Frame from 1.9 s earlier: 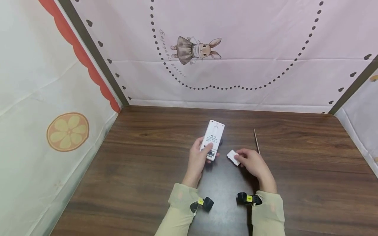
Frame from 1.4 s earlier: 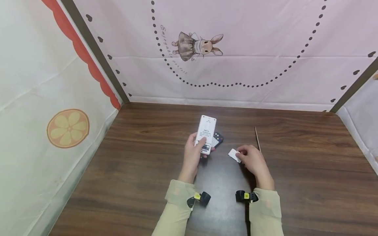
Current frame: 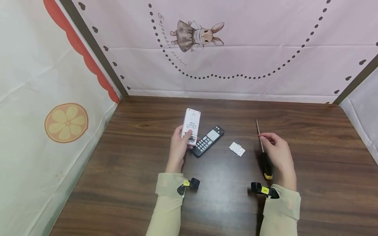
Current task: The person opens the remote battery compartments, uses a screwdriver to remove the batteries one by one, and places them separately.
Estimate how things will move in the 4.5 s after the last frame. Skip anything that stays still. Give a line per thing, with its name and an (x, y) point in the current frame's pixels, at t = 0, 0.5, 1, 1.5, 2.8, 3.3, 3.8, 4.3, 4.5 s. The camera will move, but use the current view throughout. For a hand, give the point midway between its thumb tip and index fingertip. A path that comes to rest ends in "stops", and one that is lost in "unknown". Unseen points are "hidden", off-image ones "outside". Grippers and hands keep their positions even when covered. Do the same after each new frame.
white remote control: (190, 127) (188, 127) (187, 126) (187, 125) (183, 121) stops
black and yellow screwdriver: (263, 150) (263, 150) (263, 150) (263, 150) (240, 141) (220, 147) (217, 148) (223, 147) (225, 147)
blue battery: (192, 138) (189, 139) (189, 137) (188, 136) (187, 134) (187, 132) (184, 133) (182, 133) (180, 132)
blue battery: (191, 141) (189, 141) (189, 140) (188, 139) (187, 136) (187, 135) (183, 135) (181, 135) (179, 135)
left hand: (181, 127) (179, 128) (179, 129) (178, 130) (175, 124) (175, 123) (179, 126) stops
right hand: (252, 135) (253, 135) (254, 136) (253, 142) (237, 145) (222, 151) (216, 151) (220, 150) (221, 150)

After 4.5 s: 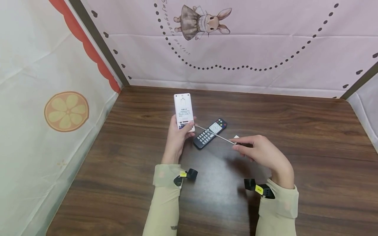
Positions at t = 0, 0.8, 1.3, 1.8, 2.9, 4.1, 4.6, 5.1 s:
black and yellow screwdriver: (234, 144) (233, 143) (233, 143) (233, 143) (235, 141) (211, 145) (212, 142) (214, 141)
blue battery: (182, 125) (181, 124) (180, 123) (181, 124) (188, 122) (190, 121) (196, 124) (194, 126)
blue battery: (181, 128) (181, 127) (180, 126) (180, 127) (188, 125) (192, 124) (197, 126) (196, 129)
right hand: (223, 144) (223, 144) (223, 144) (224, 144) (226, 144) (209, 152) (215, 147) (218, 148)

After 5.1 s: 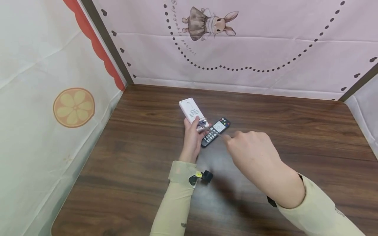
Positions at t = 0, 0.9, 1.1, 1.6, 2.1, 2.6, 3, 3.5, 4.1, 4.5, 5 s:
white remote control: (194, 115) (210, 118) (223, 122) (242, 120) (257, 122) (252, 124) (245, 127) (238, 130) (237, 125) (234, 119) (234, 119)
white battery cover: (247, 138) (247, 138) (247, 138) (247, 138) (247, 138) (247, 138) (247, 138) (247, 138) (247, 138) (254, 139) (257, 139)
black remote control: (215, 132) (215, 132) (215, 132) (215, 132) (215, 132) (215, 132) (215, 132) (215, 132) (215, 132) (216, 122) (211, 124)
black and yellow screwdriver: hidden (283, 131) (286, 132) (292, 127) (311, 131) (311, 131) (282, 140) (258, 140) (254, 132) (251, 129) (251, 129)
blue battery: (201, 124) (212, 127) hidden hidden hidden (244, 138) stops
blue battery: (203, 127) (212, 130) hidden hidden hidden (244, 143) stops
left hand: (188, 115) (201, 119) (210, 124) (220, 125) (229, 122) (225, 122) (222, 126) (220, 130) (218, 128) (209, 122) (202, 128)
right hand: (226, 144) (252, 127) (257, 130) (258, 128) (259, 128) (262, 130) (255, 142) (244, 144) (241, 144) (244, 136) (229, 120)

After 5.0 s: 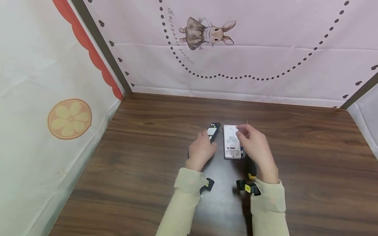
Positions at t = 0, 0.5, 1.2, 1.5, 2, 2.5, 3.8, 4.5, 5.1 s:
black remote control: (209, 136) (205, 126) (215, 125) (218, 124) (216, 125) (214, 126) (212, 124) (213, 126) (219, 127)
black and yellow screwdriver: (250, 161) (250, 161) (250, 161) (250, 161) (250, 161) (250, 161) (253, 151) (270, 138) (273, 152)
black battery cover: hidden (203, 139) (209, 140) (212, 138) (232, 134) (258, 143) (262, 154) stops
left hand: (201, 137) (201, 125) (207, 127) (210, 128) (208, 126) (206, 123) stops
right hand: (229, 130) (210, 125) (205, 132) (208, 133) (222, 128) (246, 136) (242, 152) (254, 141) (246, 151)

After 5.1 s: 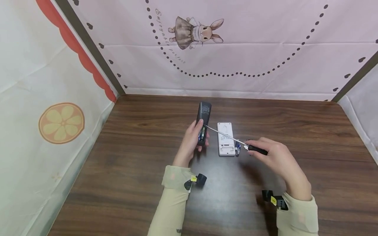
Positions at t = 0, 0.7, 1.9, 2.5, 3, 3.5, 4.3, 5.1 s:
black remote control: (203, 124) (201, 124) (201, 127) (201, 125) (202, 126) (200, 125) (196, 123) (195, 123)
black and yellow screwdriver: (245, 144) (245, 143) (244, 145) (243, 143) (244, 143) (242, 144) (238, 143) (237, 142)
left hand: (196, 122) (196, 122) (198, 125) (195, 122) (197, 124) (196, 123) (188, 120) (190, 122)

